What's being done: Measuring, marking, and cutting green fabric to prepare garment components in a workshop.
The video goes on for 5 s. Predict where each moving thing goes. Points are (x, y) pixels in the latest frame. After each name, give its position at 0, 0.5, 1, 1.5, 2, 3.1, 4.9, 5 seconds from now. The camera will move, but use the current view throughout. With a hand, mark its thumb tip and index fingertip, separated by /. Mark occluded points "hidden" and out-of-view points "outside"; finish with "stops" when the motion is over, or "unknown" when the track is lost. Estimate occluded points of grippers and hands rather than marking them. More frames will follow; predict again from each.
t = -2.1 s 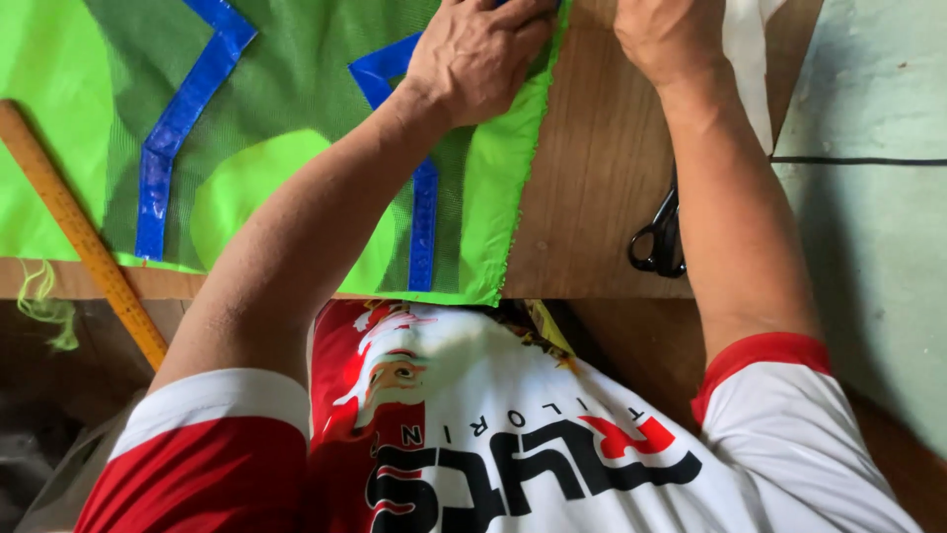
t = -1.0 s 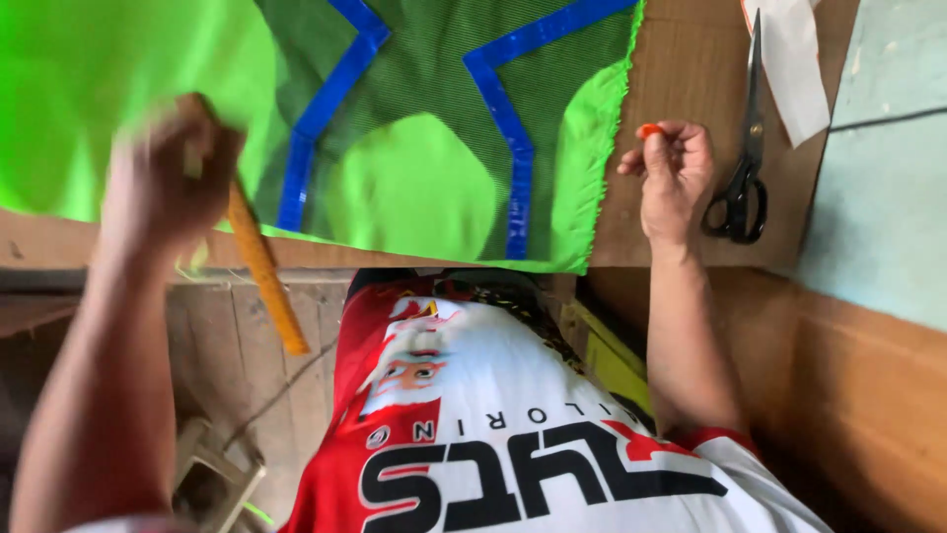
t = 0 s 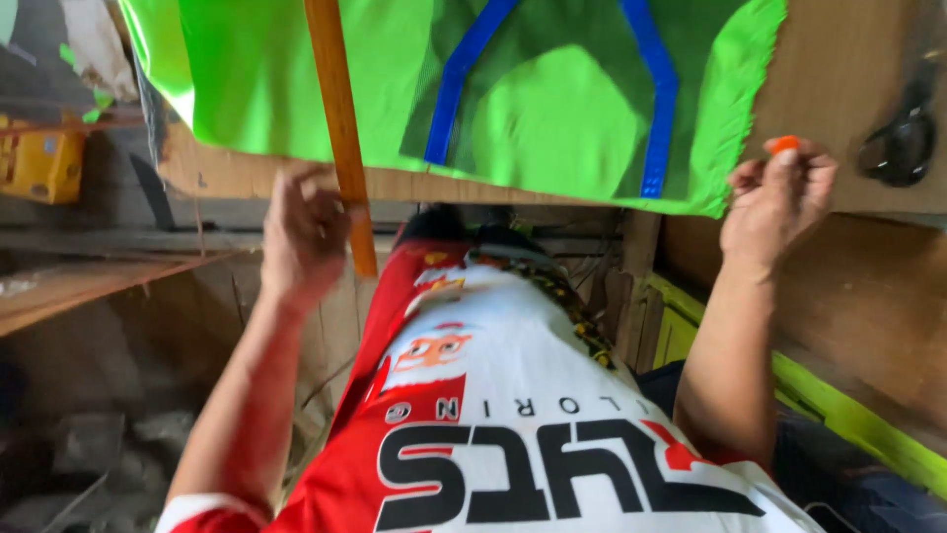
wooden ruler: (340, 118) (386, 86) (352, 37) (305, 5) outside (283, 10) stops
orange tailor's chalk: (783, 144) (658, 205) (498, 219) (552, 179) (633, 129) hidden hidden outside
left hand: (354, 212)/(331, 174) (378, 128)/(379, 99) (330, 75)/(343, 45) (310, 31)/outside (287, 33)/(296, 9) outside outside outside
right hand: (788, 151)/(796, 155) (661, 212)/(666, 207) (493, 229)/(498, 215) (540, 186)/(551, 182) (635, 128)/(650, 111) unknown

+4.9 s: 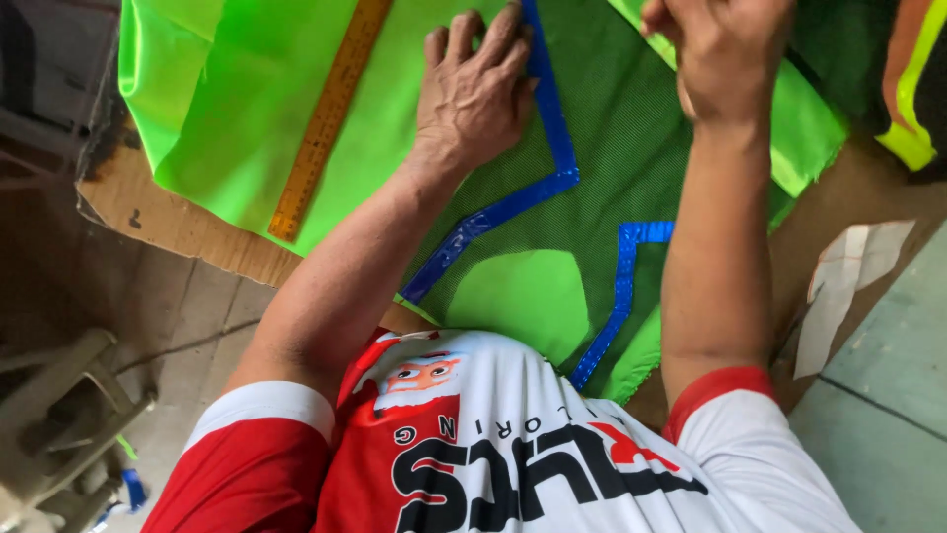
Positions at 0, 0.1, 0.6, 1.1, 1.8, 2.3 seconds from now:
orange tailor's chalk: hidden (715, 55) (747, 302) (706, 396) (458, 381) (404, 387)
left hand: (535, 85)/(525, 30) (537, 86)/(524, 36) (535, 69)/(528, 24) (342, 38)/(398, 19) (322, 103)/(372, 56) (393, 25)/outside
right hand: outside/(705, 10) (709, 64)/(726, 58) (743, 309)/(751, 306) (701, 399)/(709, 398) (453, 392)/(457, 379) (401, 389)/(402, 385)

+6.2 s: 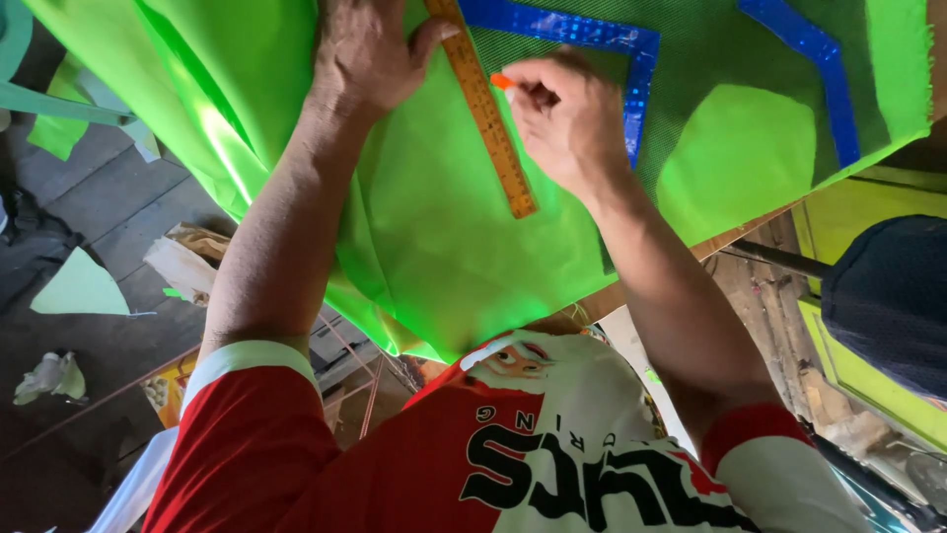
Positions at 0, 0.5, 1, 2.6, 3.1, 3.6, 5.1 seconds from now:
wooden ruler: hidden hidden (462, 80) hidden (475, 123) hidden (479, 203)
orange tailor's chalk: (502, 80) (493, 77) hidden (663, 281) (656, 324) (661, 333) (678, 305)
right hand: (516, 92)/(512, 78) (498, 88)/(496, 85) outside/(465, 16) (675, 283)/(668, 266) (661, 329)/(658, 320) (666, 338)/(665, 328) (676, 314)/(675, 305)

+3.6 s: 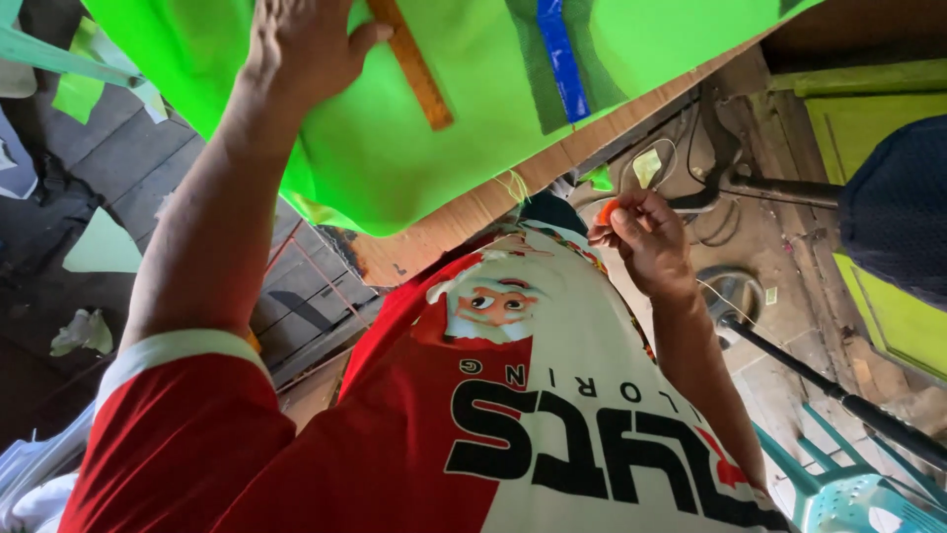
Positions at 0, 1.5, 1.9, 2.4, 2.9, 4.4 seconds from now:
wooden ruler: hidden (374, 38) (374, 38) (374, 38) (374, 38) (393, 81)
orange tailor's chalk: (608, 213) (609, 158) (615, 173) hidden hidden (695, 18)
right hand: (614, 217)/(614, 208) (607, 169)/(606, 159) (616, 181)/(613, 172) (642, 222)/(645, 233) (649, 245)/(649, 253) (699, 30)/(693, 8)

